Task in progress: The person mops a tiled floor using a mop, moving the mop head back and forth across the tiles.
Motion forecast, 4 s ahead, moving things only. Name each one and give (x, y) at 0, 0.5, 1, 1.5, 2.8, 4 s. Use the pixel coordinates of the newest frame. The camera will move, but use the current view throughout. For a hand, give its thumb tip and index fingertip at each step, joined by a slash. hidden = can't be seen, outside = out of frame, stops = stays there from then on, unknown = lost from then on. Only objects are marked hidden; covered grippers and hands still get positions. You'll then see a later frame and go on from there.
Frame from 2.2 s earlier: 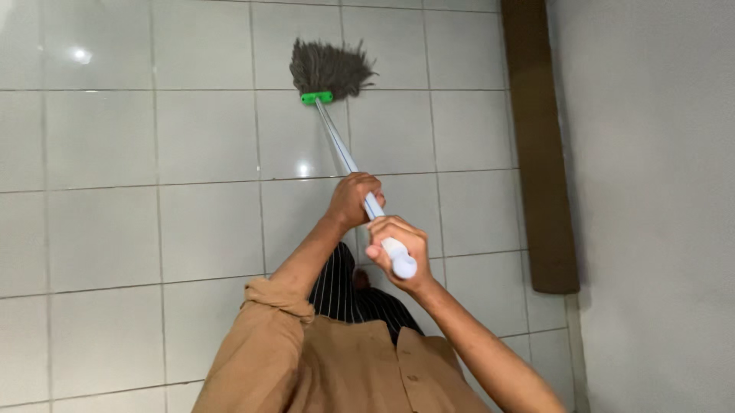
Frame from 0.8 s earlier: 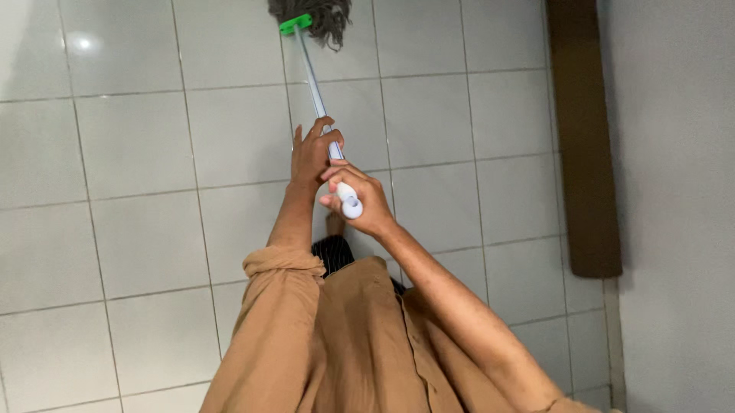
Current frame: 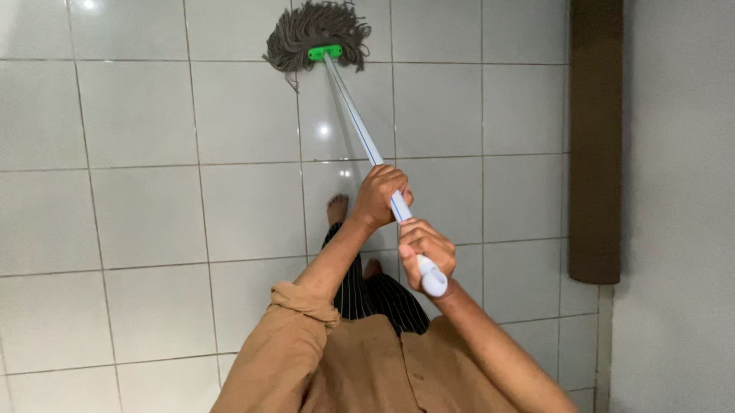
string mop with white handle and green clamp: (356, 120) (352, 98) (330, 114) (368, 166) (361, 123) (335, 93)
left hand: (408, 190)/(396, 194) (369, 155)/(377, 136) (359, 171)/(363, 165) (430, 203)/(418, 209) (384, 202)/(393, 177) (357, 156)/(366, 141)
right hand: (402, 242)/(410, 255) (361, 168)/(364, 171) (351, 222)/(364, 227) (445, 257)/(443, 273) (383, 229)/(386, 235) (363, 195)/(365, 199)

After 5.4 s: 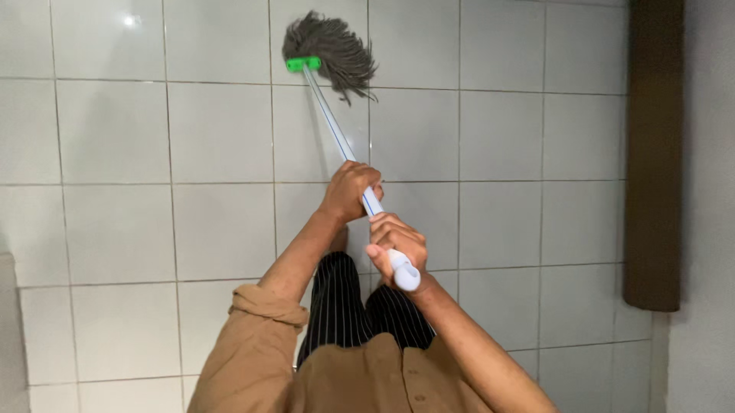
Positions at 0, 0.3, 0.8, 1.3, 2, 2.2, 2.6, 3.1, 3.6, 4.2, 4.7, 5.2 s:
string mop with white handle and green clamp: (333, 126) (318, 112) (302, 154) (369, 157) (391, 107) (389, 109) (370, 159) (328, 279) (342, 226) (349, 142) (336, 191) (331, 179)
left hand: (378, 191)/(369, 192) (344, 171)/(343, 169) (357, 205)/(353, 205) (414, 215)/(407, 213) (396, 178)/(405, 160) (387, 186)/(398, 162) (382, 205)/(393, 199) (404, 307)/(389, 308) (400, 289)/(399, 282) (362, 209)/(368, 194) (377, 237)/(373, 232) (383, 234)/(380, 234)
right hand: (368, 244)/(382, 254) (329, 226)/(344, 229) (354, 271)/(369, 278) (416, 273)/(421, 288) (376, 191)/(383, 201) (367, 203)/(379, 210) (365, 261)/(380, 271) outside (386, 384)/(392, 387) (344, 244)/(357, 245) (354, 319)/(373, 321) (392, 310)/(397, 318)

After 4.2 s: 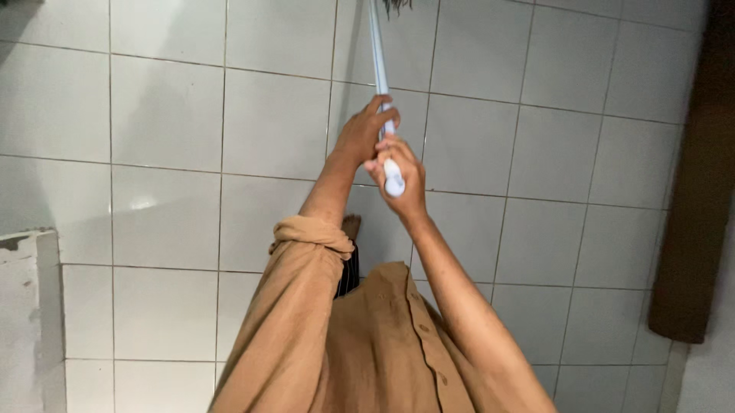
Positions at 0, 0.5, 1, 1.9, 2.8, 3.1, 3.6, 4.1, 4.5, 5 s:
string mop with white handle and green clamp: (379, 63) (365, 107) (360, 96) (255, 96) (440, 122) (438, 114) (378, 54) (229, 64) (269, 110) (344, 92)
left hand: (383, 142)/(390, 126) (397, 169)/(393, 164) (403, 168)/(399, 167) (312, 150)/(312, 150) (459, 174)/(460, 170) (451, 188)/(449, 181) (386, 130)/(379, 131) (267, 146)/(263, 133) (316, 169)/(327, 157) (374, 174)/(377, 168)
right hand: (369, 163)/(381, 166) (382, 219)/(399, 226) (417, 217)/(421, 228) (318, 203)/(331, 211) (467, 222)/(472, 234) (460, 224)/(468, 236) (383, 186)/(400, 192) (271, 197)/(285, 195) (320, 235)/(329, 234) (372, 229)/(384, 234)

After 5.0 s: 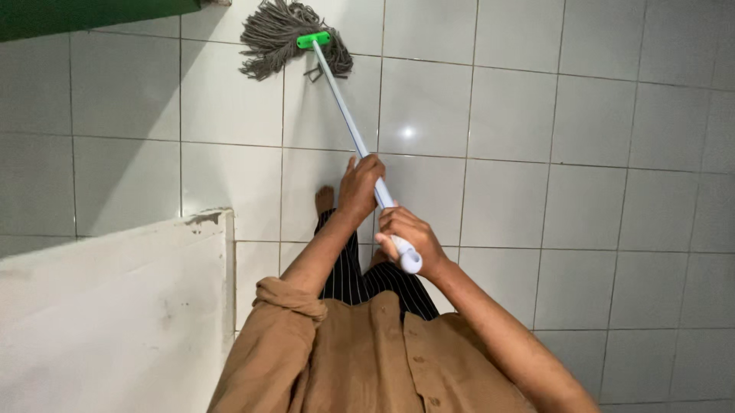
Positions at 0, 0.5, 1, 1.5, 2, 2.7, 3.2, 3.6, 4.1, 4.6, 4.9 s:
string mop with white handle and green clamp: (346, 112) (340, 42) (335, 78) (310, 134) (256, 112) (311, 120) (346, 163) (328, 152) (324, 40) (313, 137) (344, 177)
left hand: (377, 184)/(379, 179) (352, 130)/(367, 95) (356, 144)/(365, 123) (362, 183)/(352, 187) (311, 169)/(305, 168) (370, 164)/(365, 160) (395, 224)/(389, 221) (354, 219)/(356, 211) (344, 126)/(350, 104) (349, 185)/(344, 178) (383, 225)/(376, 222)
right hand: (376, 233)/(387, 237) (353, 140)/(357, 139) (353, 177)/(359, 177) (350, 249)/(359, 246) (304, 206)/(311, 212) (372, 212)/(378, 215) (398, 283)/(411, 287) (357, 278)/(363, 280) (342, 138)/(350, 134) (350, 259)/(358, 259) (377, 303)/(391, 308)

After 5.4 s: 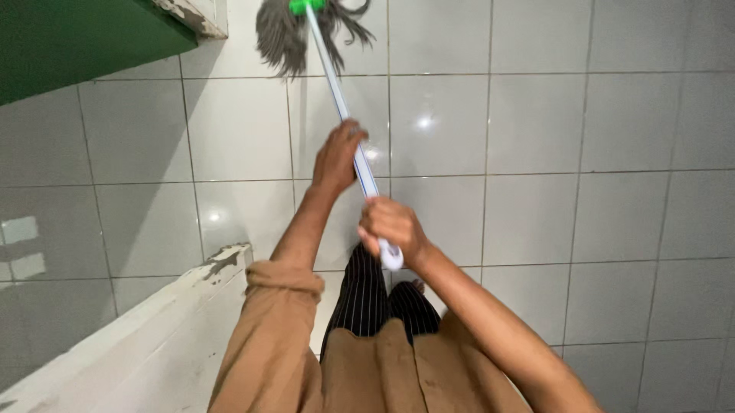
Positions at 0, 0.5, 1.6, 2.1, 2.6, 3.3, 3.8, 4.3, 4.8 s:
string mop with white handle and green clamp: (333, 83) (339, 79) (367, 115) (398, 60) (367, 127) (413, 95) (353, 84) (332, 92) (410, 102)
left hand: (358, 157)/(364, 139) (357, 148)/(364, 135) (397, 185)/(396, 179) (409, 127)/(413, 86) (389, 186)/(396, 177) (436, 165)/(435, 163) (365, 134)/(361, 134) (360, 145)/(364, 144) (424, 159)/(430, 158)
right hand: (361, 226)/(368, 231) (347, 176)/(356, 177) (394, 247)/(402, 261) (405, 125)/(414, 126) (396, 246)/(404, 253) (452, 206)/(448, 217) (345, 181)/(362, 184) (369, 200)/(377, 199) (429, 215)/(435, 219)

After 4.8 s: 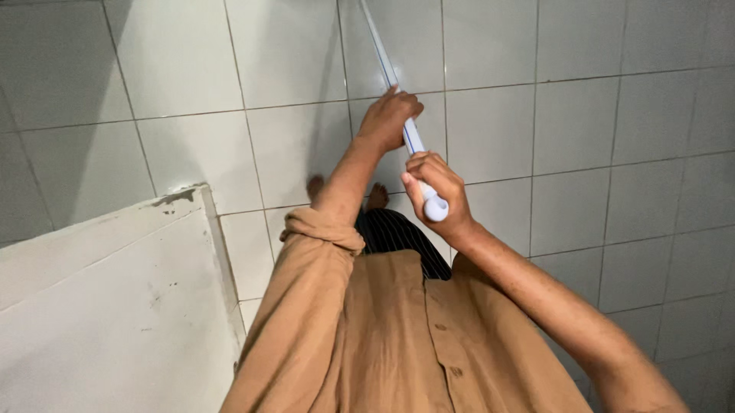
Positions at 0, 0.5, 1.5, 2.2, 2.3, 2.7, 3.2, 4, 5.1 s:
string mop with white handle and green clamp: (381, 57) (354, 58) (283, 75) (369, 75) (364, 72) (358, 44) (340, 42) (359, 80) (328, 49)
left hand: (404, 122)/(409, 120) (371, 125)/(366, 123) (333, 128)/(334, 123) (407, 150)/(408, 148) (398, 150)/(400, 144) (364, 120)/(384, 102) (355, 121)/(364, 101) (427, 133)/(414, 139) (355, 117)/(364, 110)
right hand: (405, 175)/(411, 179) (353, 169)/(366, 174) (348, 175)/(355, 175) (408, 204)/(420, 211) (398, 205)/(409, 212) (375, 156)/(380, 161) (354, 145)/(363, 150) (439, 169)/(437, 186) (353, 169)/(368, 165)

